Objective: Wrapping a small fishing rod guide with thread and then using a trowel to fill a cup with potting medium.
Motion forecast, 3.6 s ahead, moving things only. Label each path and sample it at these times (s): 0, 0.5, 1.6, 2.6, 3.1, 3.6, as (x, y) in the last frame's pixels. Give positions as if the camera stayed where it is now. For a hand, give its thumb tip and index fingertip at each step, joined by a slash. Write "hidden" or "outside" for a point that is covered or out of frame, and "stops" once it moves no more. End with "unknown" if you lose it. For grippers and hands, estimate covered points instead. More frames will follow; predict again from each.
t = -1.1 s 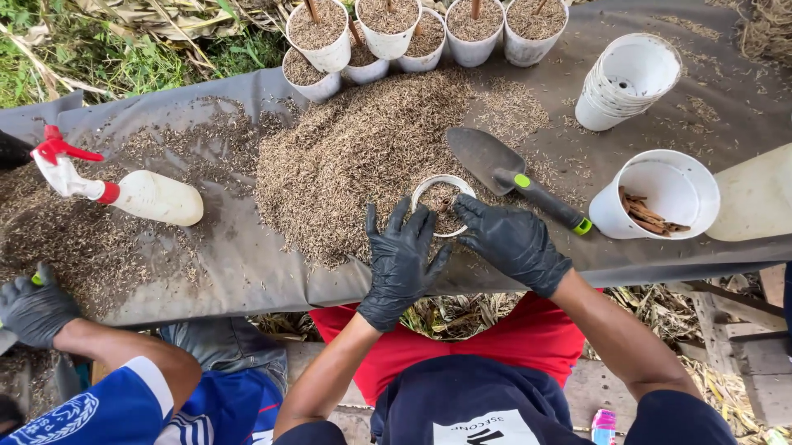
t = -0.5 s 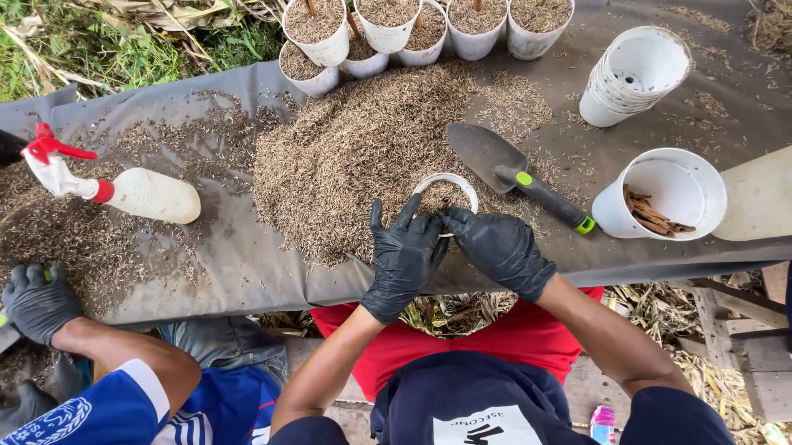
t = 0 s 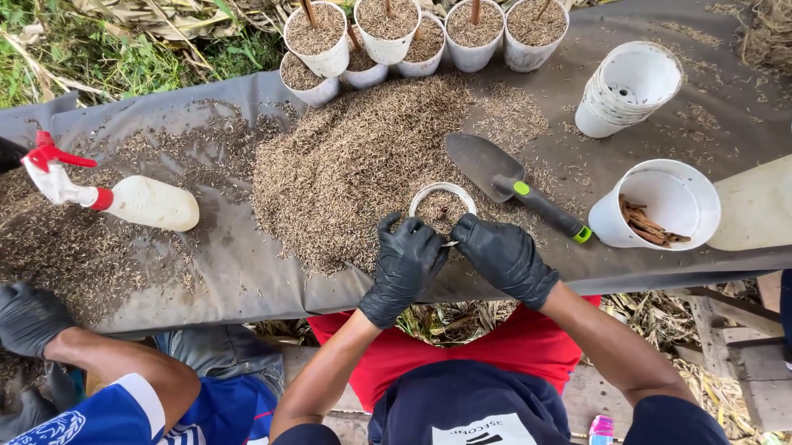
left hand: (446, 250)/(437, 247) (448, 249)/(442, 241) (441, 250)/(438, 218) (446, 256)/(441, 208) (446, 248)/(438, 203) (441, 253)/(436, 212)
right hand: (452, 241)/(462, 240) (453, 247)/(457, 236) (452, 250)/(455, 229) (459, 247)/(455, 214) (453, 251)/(438, 203) (462, 243)/(444, 207)

